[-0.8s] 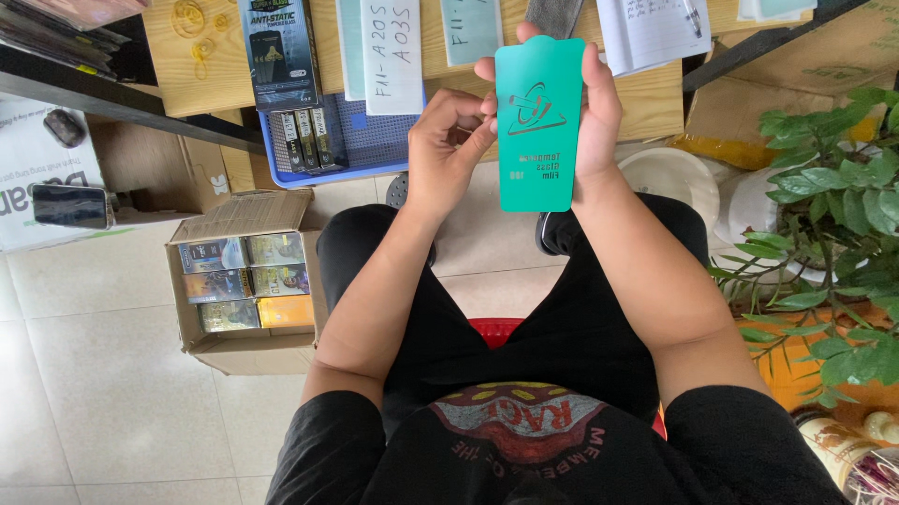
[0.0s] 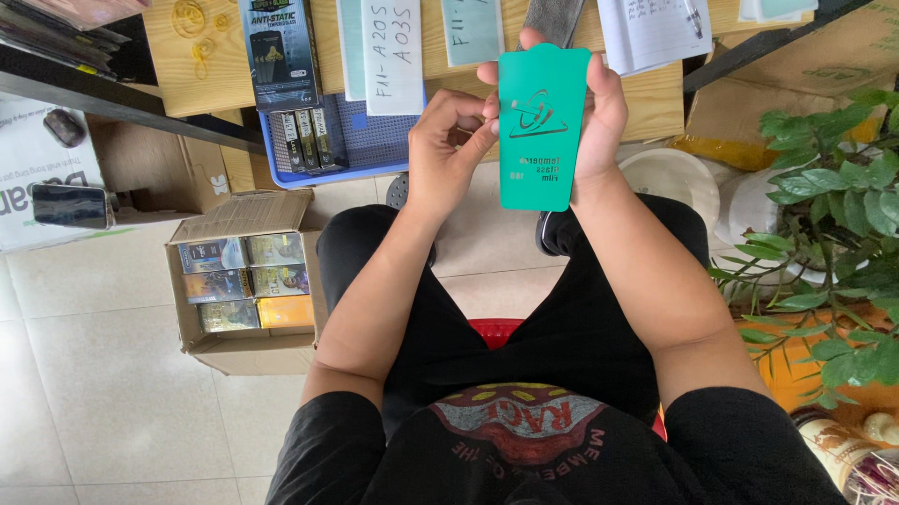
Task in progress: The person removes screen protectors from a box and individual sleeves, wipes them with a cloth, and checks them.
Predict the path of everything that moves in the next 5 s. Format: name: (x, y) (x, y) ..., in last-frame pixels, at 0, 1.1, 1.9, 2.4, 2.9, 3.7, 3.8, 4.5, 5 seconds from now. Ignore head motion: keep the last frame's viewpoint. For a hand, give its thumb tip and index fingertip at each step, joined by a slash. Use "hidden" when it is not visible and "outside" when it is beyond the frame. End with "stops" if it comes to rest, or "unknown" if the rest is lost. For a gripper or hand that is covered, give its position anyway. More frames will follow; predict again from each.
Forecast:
green screen protector sleeve: (542, 128) (538, 125) (553, 103) (555, 104) (552, 105) (592, 91) (590, 100) (567, 107) (540, 100)
white paper label marked F11-A20S A03S: (393, 53) (393, 53) (385, 52) (381, 42) (372, 33) (521, 102) (498, 105) (471, 97) (481, 112)
left hand: (499, 122)/(493, 119) (497, 121)/(490, 117) (443, 107)/(423, 98) (408, 95)/(395, 88) (403, 95)/(382, 73) (512, 152)/(510, 160) (510, 154)/(506, 163) (439, 80)/(442, 87) (472, 98)/(460, 125)
right hand: (591, 59)/(521, 41) (585, 51)/(517, 38) (595, 18)/(541, 24) (593, 15)/(533, 24) (586, 17)/(529, 25) (647, 7)/(566, 8) (632, 13)/(554, 19) (589, 46)/(547, 18) (529, 57)/(550, 9)

